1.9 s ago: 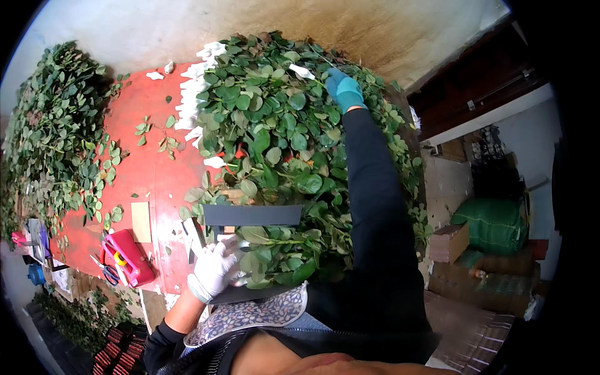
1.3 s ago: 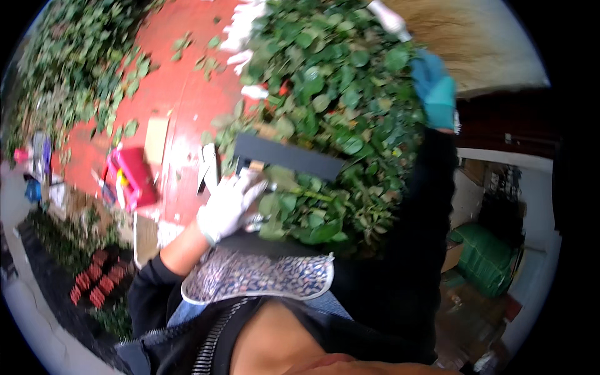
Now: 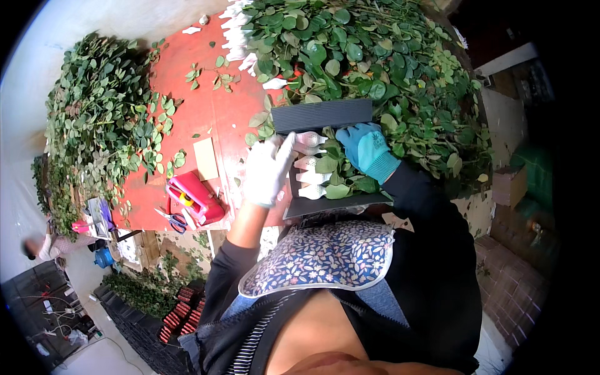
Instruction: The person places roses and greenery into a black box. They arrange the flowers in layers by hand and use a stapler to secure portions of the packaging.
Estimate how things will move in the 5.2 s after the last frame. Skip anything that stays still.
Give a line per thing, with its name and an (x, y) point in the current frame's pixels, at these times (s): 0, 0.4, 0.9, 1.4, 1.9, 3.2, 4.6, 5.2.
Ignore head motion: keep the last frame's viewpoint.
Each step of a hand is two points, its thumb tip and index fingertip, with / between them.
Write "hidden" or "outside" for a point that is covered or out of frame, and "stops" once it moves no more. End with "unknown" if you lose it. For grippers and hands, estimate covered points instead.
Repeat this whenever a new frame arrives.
white mesh bud sleeve: (305, 138) (292, 141) hidden hidden hidden hidden hidden hidden
left hand: (291, 156)/(295, 138) (271, 153)/(277, 145) (300, 148)/(299, 144) (292, 152)/(293, 153) (293, 151)/(292, 153) (317, 167)/(312, 163) (316, 180)/(318, 177) (227, 277)/(225, 261)
right hand: (348, 144)/(346, 138) (347, 142)/(344, 135) (351, 139)/(347, 130) (350, 156)/(352, 150) (338, 150)/(341, 148) (339, 161)/(339, 156) (344, 173)/(342, 166) (352, 179)/(342, 163)

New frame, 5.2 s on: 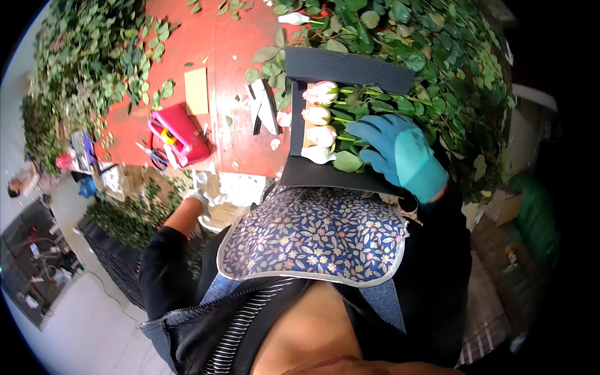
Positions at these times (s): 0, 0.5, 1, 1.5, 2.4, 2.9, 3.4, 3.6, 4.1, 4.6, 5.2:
left hand: (207, 214)/(208, 196) (314, 152)/(317, 144) (337, 152)/(337, 147) (328, 156)/(330, 153) (230, 197)/(234, 192) (303, 157)/(321, 156) (301, 163)/(318, 159) (301, 163)/(318, 158) (312, 163)/(325, 144) (313, 156)/(325, 139) (322, 151)/(333, 136)
right hand: (365, 150)/(359, 130) (346, 157)/(352, 152) (346, 158)/(357, 154) (357, 164)/(358, 161) (349, 158)/(358, 155) (346, 158)/(356, 154) (339, 145)/(350, 141) (340, 145)/(349, 143) (335, 149)/(344, 143) (344, 127)/(349, 126) (363, 119)/(351, 98)

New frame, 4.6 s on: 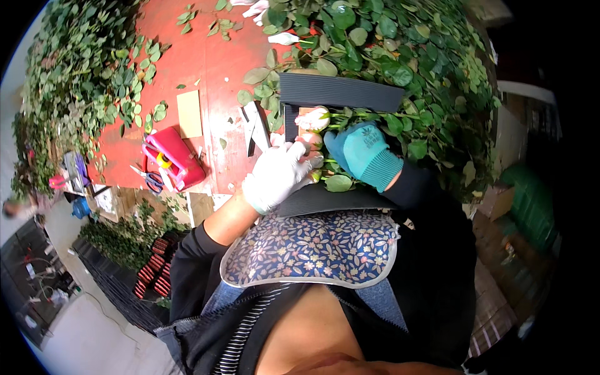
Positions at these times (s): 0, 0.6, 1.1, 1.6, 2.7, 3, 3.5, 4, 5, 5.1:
pale pink rose with leafy stem: (314, 118) (314, 118) (314, 118) (327, 112) (308, 114) stops
left hand: (307, 176)/(317, 159) (315, 170)/(325, 155) (320, 167)/(321, 149) (319, 170)/(321, 154) (312, 151)/(314, 129) (274, 154)/(275, 138) (301, 162)/(299, 147) (301, 160)/(297, 138) (291, 152)/(293, 139) (288, 152)/(289, 141)
right hand: (335, 146)/(339, 144) (353, 136)/(340, 116) (357, 139)/(340, 113) (350, 123)/(352, 111) (332, 134)/(333, 117) (332, 137)/(327, 113) (348, 157)/(360, 148) (348, 159)/(352, 136) (357, 146)/(365, 144) (357, 146)/(366, 144)

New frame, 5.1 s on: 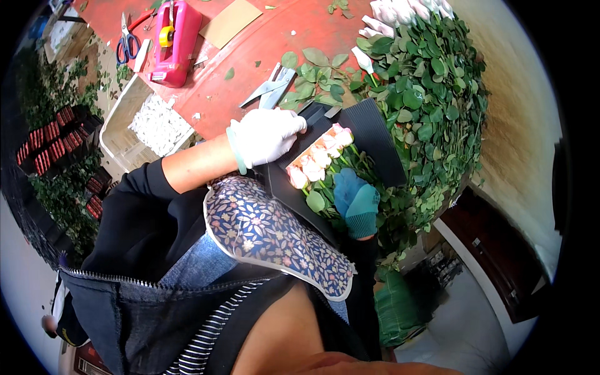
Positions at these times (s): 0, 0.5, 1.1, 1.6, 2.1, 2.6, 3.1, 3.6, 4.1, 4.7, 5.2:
brown cardboard rectangle: (231, 22) (231, 22) (231, 22) (231, 22) (231, 22) (231, 22) (231, 22) (231, 22) (231, 22) (281, 91) (331, 175)
left hand: (294, 139)/(304, 132) (302, 170)/(324, 169) (299, 167)/(308, 166) (312, 160)/(331, 150) (313, 145)/(326, 149) (325, 155)/(328, 156) (319, 157)/(323, 153) (307, 170)/(329, 154) (310, 166)/(321, 153) (229, 19)/(232, 11) (322, 174)/(321, 166)
right hand: (338, 178)/(343, 181) (339, 180)/(344, 184) (343, 171)/(350, 169) (340, 162)/(350, 147) (327, 178)/(336, 176) (321, 184)/(328, 180) (315, 177)/(321, 179) (311, 198)/(318, 194) (314, 201)/(317, 190) (340, 207)/(345, 191) (339, 182)/(334, 193)

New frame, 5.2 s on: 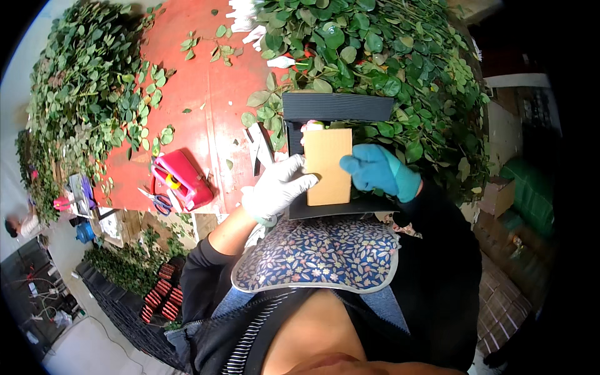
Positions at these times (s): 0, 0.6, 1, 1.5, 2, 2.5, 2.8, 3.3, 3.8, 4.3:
black corrugated wrapper: (337, 155) (337, 155) (337, 155) (333, 146) (333, 138) (329, 146) (325, 139) (314, 138) (313, 135) (320, 133)
brown cardboard rectangle: (328, 167) (321, 152) (324, 151) (317, 145) (317, 125) (303, 124) stops
left hand: (317, 174)/(316, 168) (316, 170)/(306, 154) (321, 170)/(316, 146) (315, 168)/(308, 146) (308, 150)/(307, 139) (324, 184)/(318, 159) (310, 177)/(309, 148) (299, 172)/(298, 146) stops
right hand: (341, 164)/(349, 175) (331, 143)/(340, 161) (333, 145)/(338, 159) (339, 191)/(345, 184) (335, 162)/(337, 158) (331, 145)/(331, 137) (389, 103)/(376, 99) (361, 174)/(350, 179) (438, 196)/(440, 196) (401, 115)/(388, 103)

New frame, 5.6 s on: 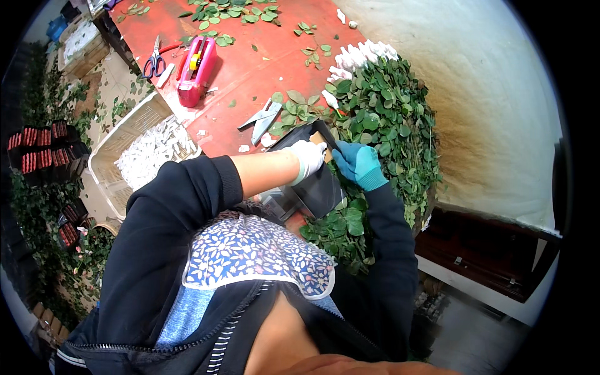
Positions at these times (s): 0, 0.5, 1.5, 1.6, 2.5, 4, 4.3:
left hand: (314, 163)/(321, 144) (295, 170)/(307, 152) (305, 153)/(291, 159) (301, 153)/(286, 157) (306, 145)/(289, 144) (270, 134)/(261, 112) (262, 142)/(260, 107)
right hand: (336, 151)/(339, 146) (326, 169)/(326, 152) (305, 147)/(317, 141) (303, 145)/(310, 137) (285, 167)/(288, 156) (276, 178)/(293, 149) (282, 177)/(300, 155)

